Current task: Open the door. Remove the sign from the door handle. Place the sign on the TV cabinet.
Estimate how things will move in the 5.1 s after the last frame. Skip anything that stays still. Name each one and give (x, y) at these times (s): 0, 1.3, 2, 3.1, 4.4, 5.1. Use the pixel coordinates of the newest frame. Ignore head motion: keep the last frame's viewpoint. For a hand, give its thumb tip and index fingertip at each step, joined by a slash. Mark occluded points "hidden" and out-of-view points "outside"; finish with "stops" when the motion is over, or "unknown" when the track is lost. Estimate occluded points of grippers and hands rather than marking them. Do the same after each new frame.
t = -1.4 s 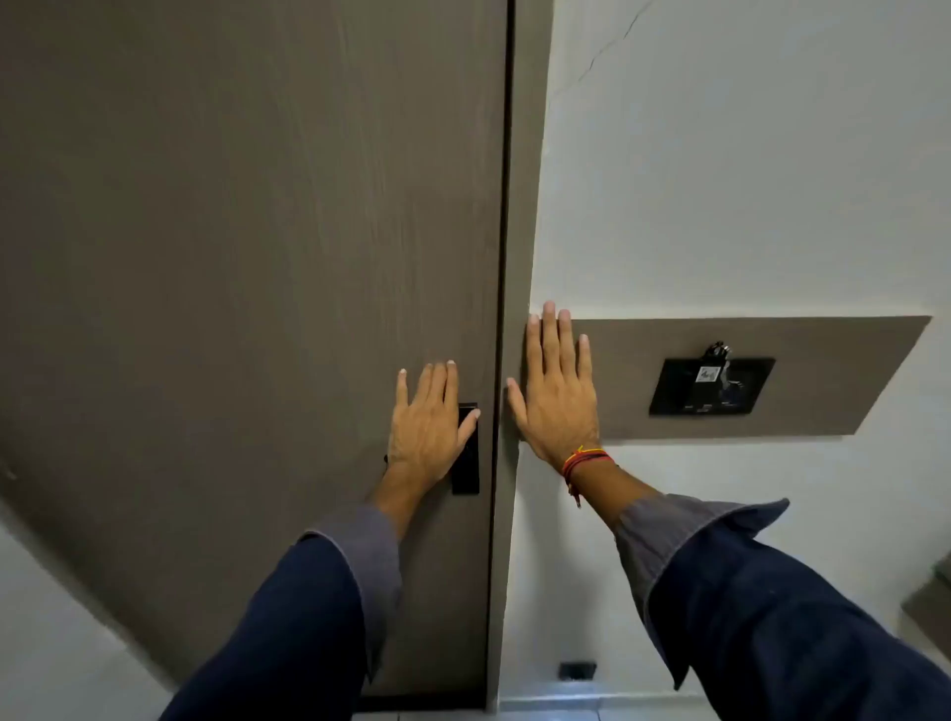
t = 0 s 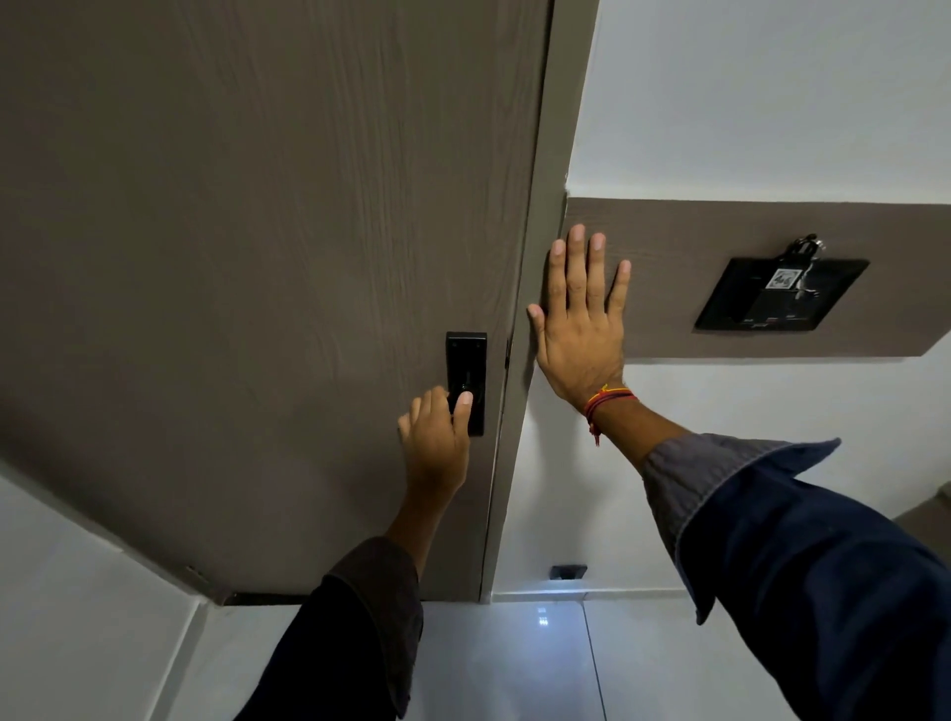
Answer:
brown wooden door with black lever handle: (282, 297) (208, 338) (147, 494) outside (347, 611) (347, 611)
white do-not-disturb hanger sign: hidden hidden (418, 593) (319, 709) (690, 450) outside
left hand: (459, 395)/(455, 417) (454, 530)/(411, 533) (374, 715)/(293, 680) outside (697, 461)/(704, 467) outside
right hand: (535, 299)/(568, 243) (545, 321)/(581, 242) (549, 335)/(578, 249) (280, 634)/(224, 627) (752, 449)/(743, 449) outside

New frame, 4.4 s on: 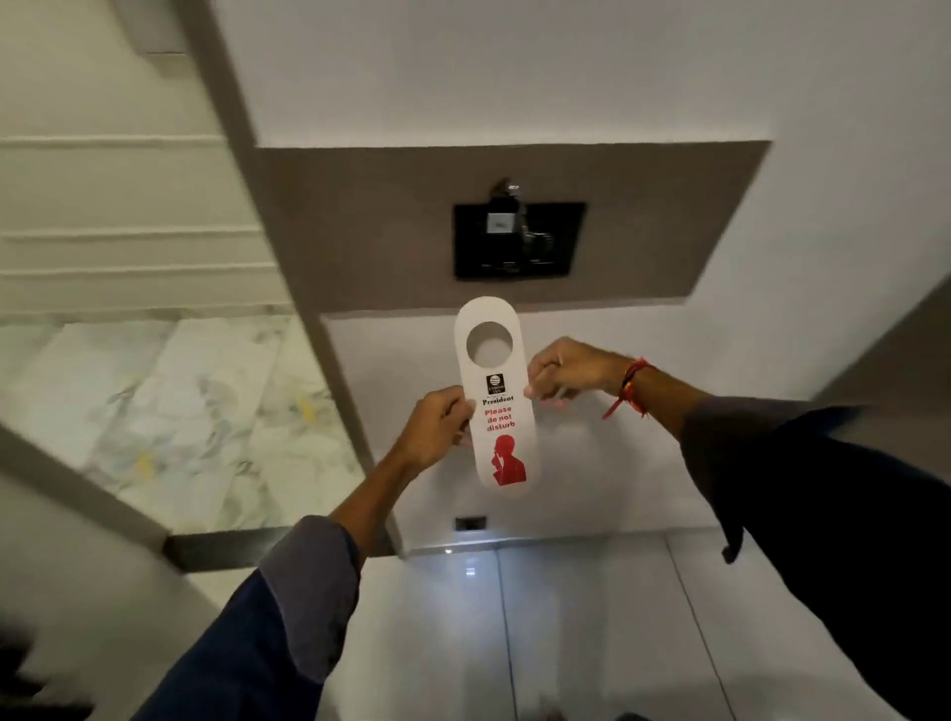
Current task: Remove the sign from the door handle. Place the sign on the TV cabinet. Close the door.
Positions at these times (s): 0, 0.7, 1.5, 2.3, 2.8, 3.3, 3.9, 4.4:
brown wooden door with black lever handle: (74, 580) (74, 580) (74, 580) (74, 580) outside outside outside outside
white do-not-disturb hanger sign: (496, 395) (879, 478) (888, 492) hidden hidden hidden hidden hidden
left hand: (473, 403)/(484, 409) (882, 465)/(879, 468) (904, 465)/(893, 469) (545, 424)/(537, 409) outside outside (145, 518)/(103, 442) (236, 352)/(230, 283)
right hand: (530, 390)/(529, 391) (934, 498)/(919, 492) (935, 492)/(943, 487) (613, 392)/(600, 388) (78, 643)/(14, 607) outside (100, 431)/(33, 320) (261, 267)/(221, 166)

